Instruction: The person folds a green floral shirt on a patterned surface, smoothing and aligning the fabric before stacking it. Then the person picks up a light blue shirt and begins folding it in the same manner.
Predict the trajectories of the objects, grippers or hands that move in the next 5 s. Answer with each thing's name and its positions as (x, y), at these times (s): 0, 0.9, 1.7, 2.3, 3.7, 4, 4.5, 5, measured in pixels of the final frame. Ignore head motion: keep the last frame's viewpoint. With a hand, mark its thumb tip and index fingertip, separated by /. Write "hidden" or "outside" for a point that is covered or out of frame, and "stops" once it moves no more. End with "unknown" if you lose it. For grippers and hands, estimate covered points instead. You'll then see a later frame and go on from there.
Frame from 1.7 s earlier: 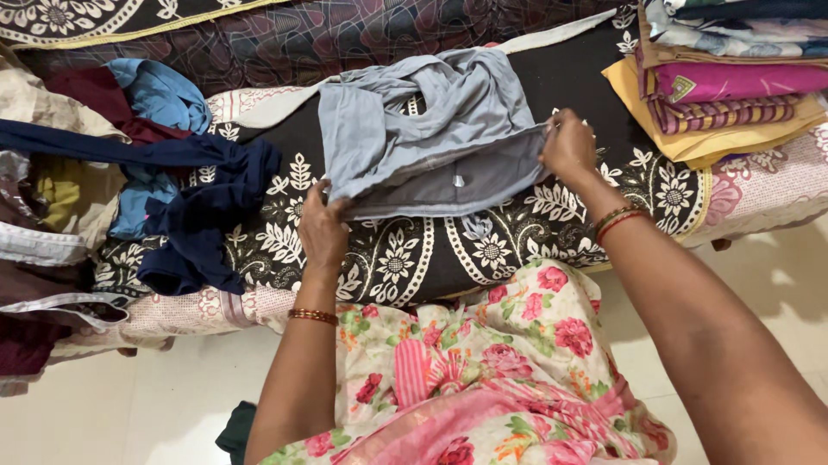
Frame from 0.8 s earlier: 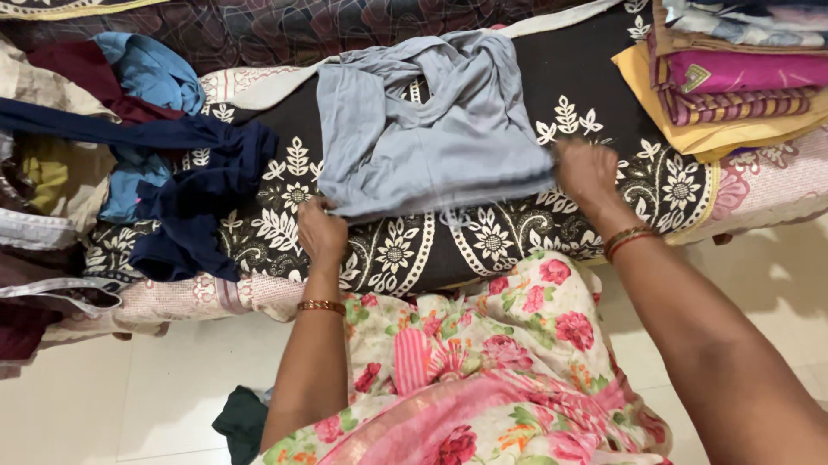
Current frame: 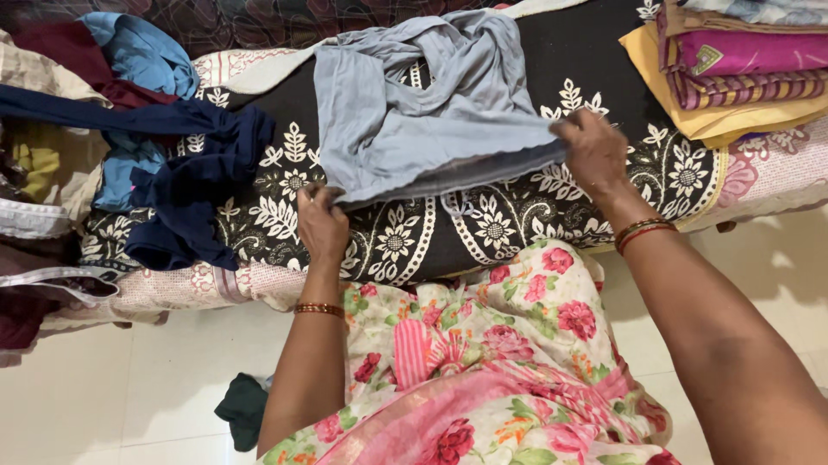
light grey-blue leggings: (431, 124) (427, 129) (425, 124) (424, 126) (411, 125) (416, 126) (419, 126) (384, 162)
left hand: (332, 204)/(341, 192) (424, 188)/(409, 165) (412, 168)/(393, 144) (417, 175)/(408, 148) (332, 191)/(304, 191) (381, 142)/(375, 135) (447, 189)/(431, 158) (291, 177)/(291, 147)
right hand: (560, 133)/(551, 131) (437, 182)/(438, 155) (450, 171)/(450, 138) (438, 179)/(436, 151) (534, 184)/(514, 171) (456, 165)/(454, 156) (434, 167)/(436, 151) (486, 204)/(480, 190)

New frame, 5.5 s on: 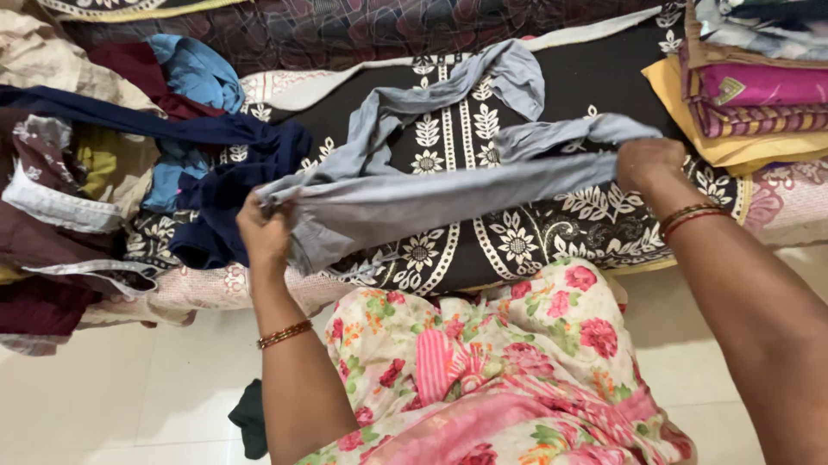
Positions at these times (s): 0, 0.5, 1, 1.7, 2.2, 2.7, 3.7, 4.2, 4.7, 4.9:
light grey-blue leggings: (414, 194) (460, 206) (413, 163) (442, 164) (448, 169) (438, 169) (453, 183) (474, 161) (466, 176) (465, 171)
left hand: (290, 199)/(285, 183) (335, 234)/(358, 206) (282, 195)/(283, 182) (317, 172)/(312, 168) (315, 188)/(311, 182) (312, 191)/(307, 185) (312, 181)/(303, 177) (451, 196)/(454, 181) (386, 189)/(392, 179) (345, 179)/(348, 172)
right hand: (630, 172)/(633, 170) (384, 228)/(368, 206) (560, 87)/(555, 74) (443, 216)/(445, 189) (498, 228)/(488, 223) (456, 180)/(460, 174) (488, 179)/(495, 177) (468, 201)/(465, 188) (599, 156)/(615, 143) (617, 159)/(650, 83)

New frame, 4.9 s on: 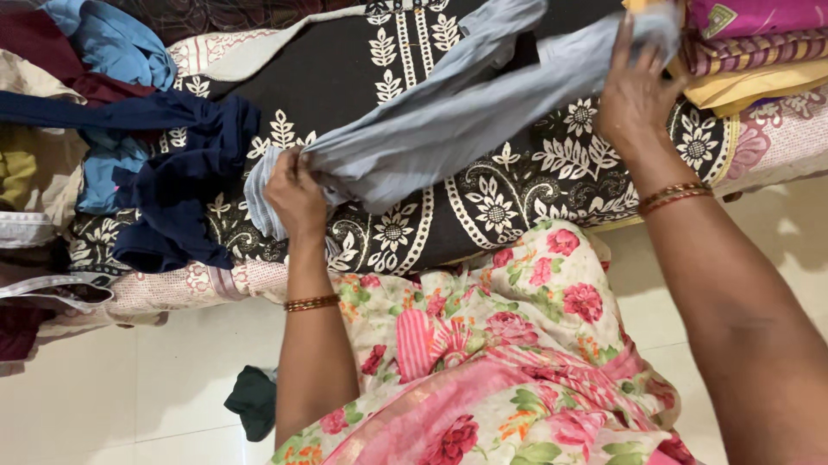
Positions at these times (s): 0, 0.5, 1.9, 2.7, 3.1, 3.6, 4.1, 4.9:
light grey-blue leggings: (433, 136) (415, 168) (413, 155) (408, 174) (391, 177) (403, 175) (420, 176) (425, 172)
left hand: (301, 156)/(304, 148) (320, 170)/(314, 166) (326, 171)/(322, 163) (352, 184)/(356, 169) (343, 195)/(347, 175) (325, 170)/(324, 157) (325, 165)/(327, 152) (326, 161)/(327, 149)
right hand: (597, 107)/(632, 16) (489, 169)/(490, 145) (519, 115)/(516, 112) (476, 129)/(472, 124) (438, 139)/(425, 119) (480, 104)/(469, 98) (482, 175)/(474, 162) (498, 170)/(491, 155)

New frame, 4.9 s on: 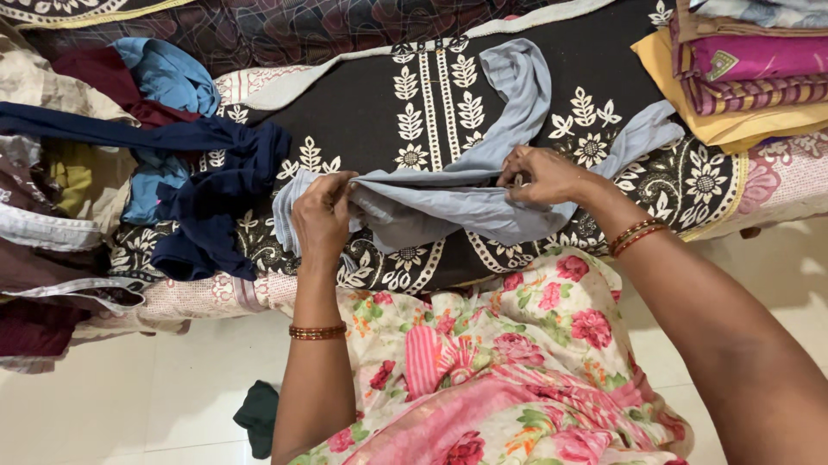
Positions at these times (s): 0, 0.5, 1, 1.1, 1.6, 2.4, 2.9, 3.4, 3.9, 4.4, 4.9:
light grey-blue leggings: (440, 198) (440, 199) (441, 187) (443, 185) (439, 199) (441, 158) (424, 195) (449, 192) (432, 182) (432, 192) (435, 190)
left hand: (348, 185)/(351, 174) (346, 186)/(349, 176) (347, 180)/(348, 170) (352, 176)/(351, 166) (357, 181)/(360, 170) (359, 163)/(362, 151) (310, 184)/(311, 180) (420, 196)/(411, 185) (396, 202)/(385, 193) (408, 207)/(409, 194) (410, 213)/(411, 201)
right hand: (510, 199)/(504, 185) (500, 207)/(493, 193) (521, 168)/(514, 158) (528, 162)/(521, 152) (491, 203)/(487, 186) (533, 104)/(539, 101) (458, 187)/(458, 184) (494, 198)/(497, 162) (599, 133)/(601, 114) (465, 181)/(451, 171) (495, 143)/(479, 131)

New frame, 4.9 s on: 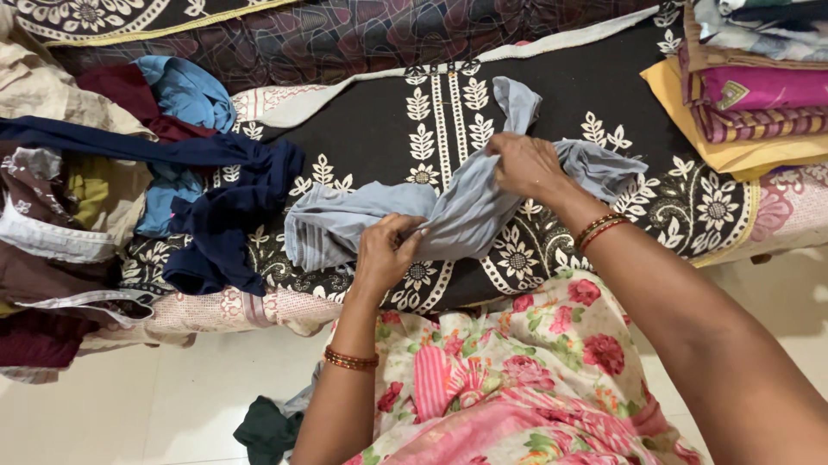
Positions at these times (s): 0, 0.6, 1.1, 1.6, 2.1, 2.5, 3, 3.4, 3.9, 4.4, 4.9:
light grey-blue leggings: (446, 211) (430, 192) (442, 192) (442, 197) (437, 189) (432, 183) (433, 187) (436, 194) (423, 167) (431, 161) (422, 174)
left hand: (421, 233)/(422, 220) (351, 185)/(358, 167) (403, 218)/(410, 212) (398, 233)/(404, 226) (398, 231)/(401, 221) (392, 232)/(392, 223) (393, 229)/(391, 219) (396, 229)/(403, 211) (374, 197)/(366, 173) (367, 208)/(376, 190) (364, 218)/(365, 203)
right hand: (507, 165)/(491, 153) (546, 177)/(549, 161) (636, 184)/(630, 175) (536, 186)/(540, 176) (588, 127)/(582, 117) (525, 139)/(514, 137) (563, 169)/(566, 163) (594, 228)/(589, 223) (537, 154)/(545, 156) (608, 160)/(632, 137) (630, 154)/(646, 155)

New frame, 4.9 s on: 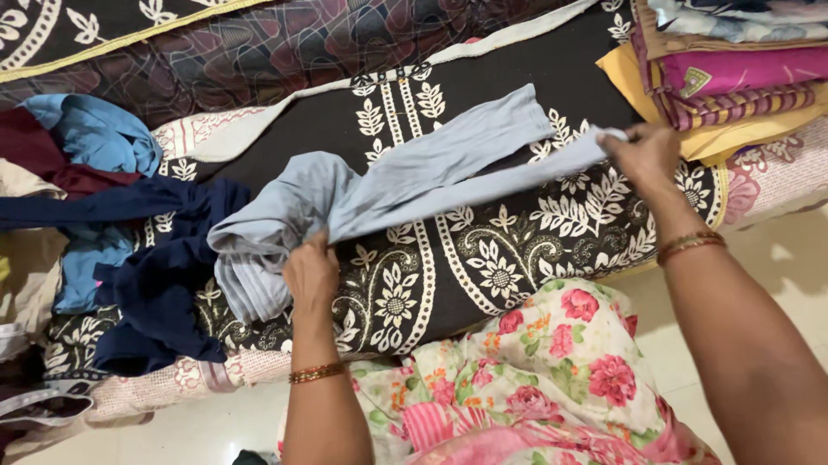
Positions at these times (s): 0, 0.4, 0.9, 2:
left hand: (328, 249)/(327, 233) (339, 251)/(338, 234) (335, 246)/(330, 212) (352, 247)/(355, 247)
right hand: (599, 147)/(614, 145) (611, 145)/(610, 143) (648, 76)/(642, 79) (444, 206)/(447, 210)

